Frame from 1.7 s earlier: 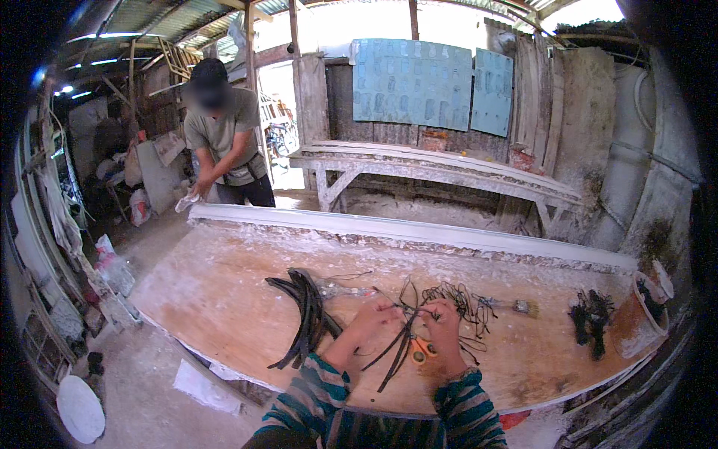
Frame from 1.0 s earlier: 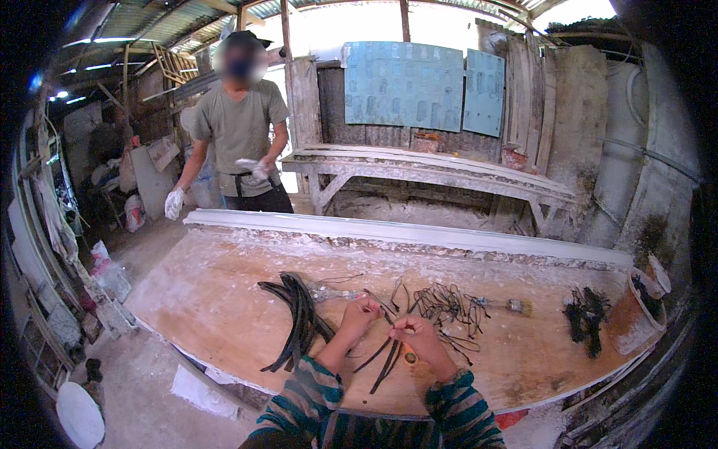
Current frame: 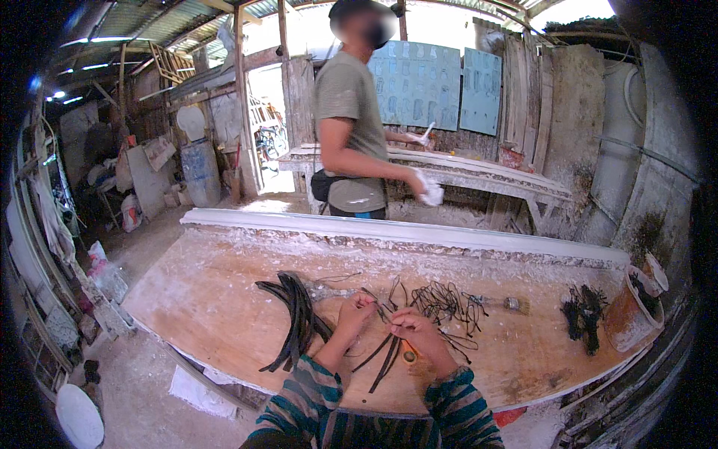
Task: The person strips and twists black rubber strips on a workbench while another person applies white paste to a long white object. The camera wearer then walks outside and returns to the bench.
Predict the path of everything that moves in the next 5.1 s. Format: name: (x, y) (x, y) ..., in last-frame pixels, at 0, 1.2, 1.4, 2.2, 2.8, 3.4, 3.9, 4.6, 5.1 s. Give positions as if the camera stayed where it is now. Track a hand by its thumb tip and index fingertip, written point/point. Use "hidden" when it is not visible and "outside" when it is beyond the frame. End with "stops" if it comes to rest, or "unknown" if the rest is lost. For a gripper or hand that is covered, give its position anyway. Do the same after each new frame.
black rubber strip: (384, 314) (401, 324) (401, 323) (381, 317) (381, 317) (387, 318) (402, 327) (392, 316) (378, 315)
left hand: (376, 304)/(374, 304) (402, 340)/(400, 341) (404, 342)/(402, 342) (380, 305)/(376, 306) (380, 309)/(375, 310) (388, 314)/(386, 314) (408, 337)/(406, 337) (397, 316)/(394, 320) (372, 301)/(372, 301)
right hand: (394, 327)/(393, 325) (414, 317)/(414, 311) (418, 316)/(415, 307) (389, 332)/(387, 330) (386, 339)/(384, 334) (392, 332)/(393, 329) (420, 317)/(419, 313) (423, 306)/(423, 301) (386, 334)/(382, 330)

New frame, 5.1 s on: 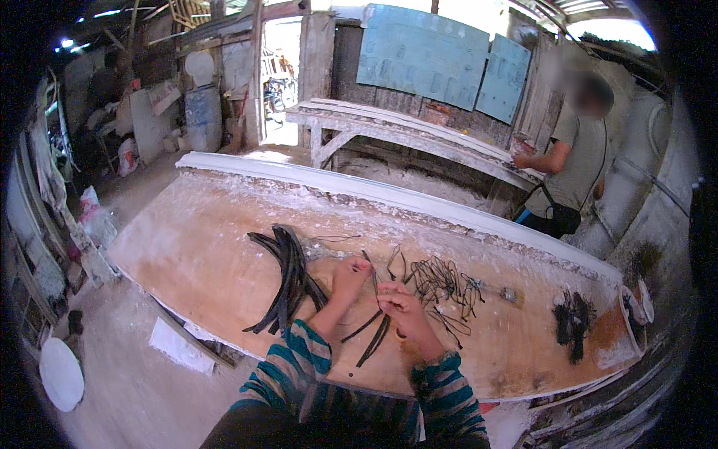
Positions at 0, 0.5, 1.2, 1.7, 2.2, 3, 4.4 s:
black rubber strip: (375, 283) (393, 289) (398, 299) (385, 280) (377, 286) (385, 285) (375, 280)
left hand: (370, 266)/(369, 267) (394, 288)/(394, 288) (411, 314)/(407, 317) (371, 270)/(371, 268) (371, 270)/(370, 271) (382, 278)/(386, 274) (377, 293)/(380, 287)
right hand: (382, 304)/(378, 299) (408, 287)/(411, 287) (417, 284)/(418, 280) (397, 293)/(397, 288) (380, 307)/(379, 302) (422, 278)/(420, 279) (441, 277)/(445, 273)

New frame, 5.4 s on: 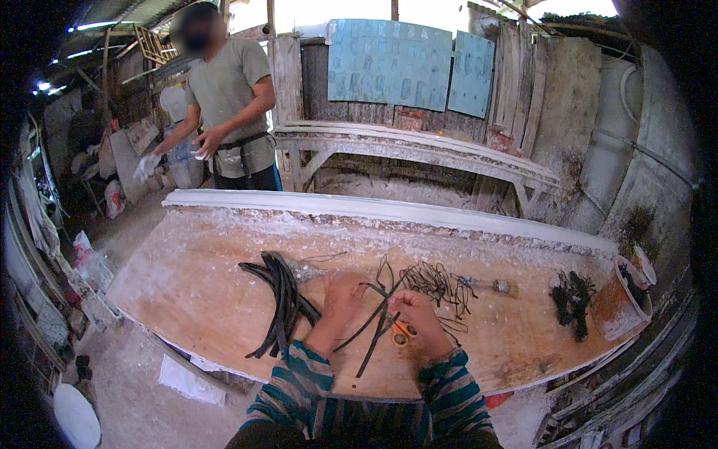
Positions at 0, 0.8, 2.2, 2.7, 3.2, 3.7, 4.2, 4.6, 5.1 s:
black rubber strip: (380, 292) (376, 280) (387, 271) (391, 274) (388, 274) (377, 277) (370, 275) stops
left hand: (365, 286)/(366, 282) (337, 269)/(338, 268) (383, 299)/(383, 297) (384, 299)/(384, 299) (383, 302)/(384, 302) (382, 299)/(384, 302) (376, 290)/(377, 297) stops
right hand: (391, 299)/(393, 307) (416, 296)/(412, 301) (392, 299)/(392, 298) (391, 301)/(391, 299) (389, 303)/(391, 299) (388, 303)/(390, 301) (380, 311)/(382, 303) (378, 312)/(377, 304) (379, 313)/(375, 304)

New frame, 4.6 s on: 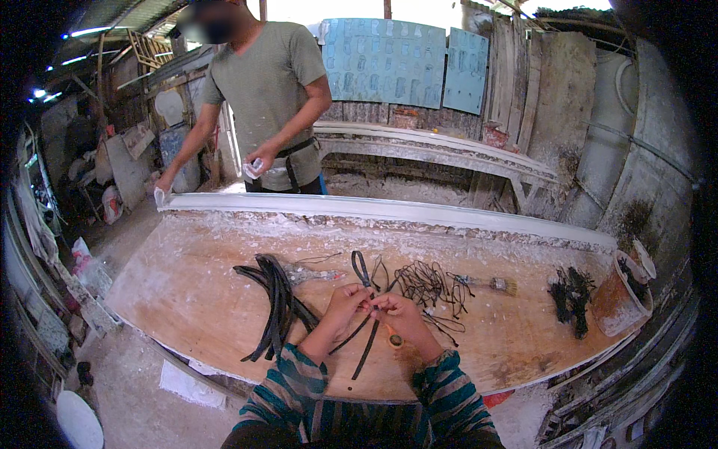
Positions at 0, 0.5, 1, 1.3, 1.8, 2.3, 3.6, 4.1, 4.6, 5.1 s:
left hand: (369, 290)/(373, 295) (370, 292)/(374, 295) (374, 293)/(376, 298) (377, 295)/(378, 299) (373, 295)/(375, 298) (373, 295)/(373, 298) (374, 297)/(367, 295) (375, 298)/(368, 295) (378, 300)/(372, 298) (382, 301)/(378, 297)
right hand: (373, 314)/(371, 306) (373, 314)/(370, 305) (382, 300)/(380, 299) (387, 298)/(383, 297) (382, 305)/(380, 298) (384, 302)/(382, 300) (387, 301)/(385, 293) (387, 299)/(384, 294) (385, 299)/(381, 297) (392, 293)/(388, 293)

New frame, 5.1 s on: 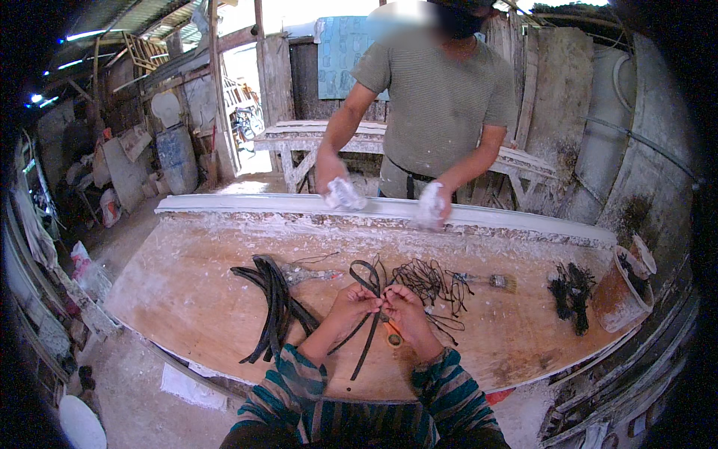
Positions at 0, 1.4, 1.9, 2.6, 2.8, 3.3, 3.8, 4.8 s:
black rubber strip: (369, 281) (375, 278) (376, 275) (376, 274) (380, 276) (385, 279) (377, 296) (379, 293)

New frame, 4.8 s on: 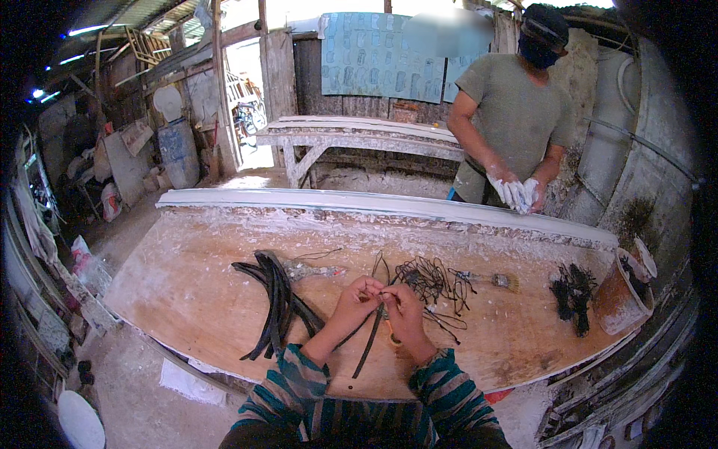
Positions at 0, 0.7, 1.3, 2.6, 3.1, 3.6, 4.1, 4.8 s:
left hand: (382, 297)/(382, 288) (379, 301)/(383, 293) (377, 303)/(379, 294) (374, 302)/(370, 278) (374, 298)/(368, 276) (372, 298)/(369, 287) stops

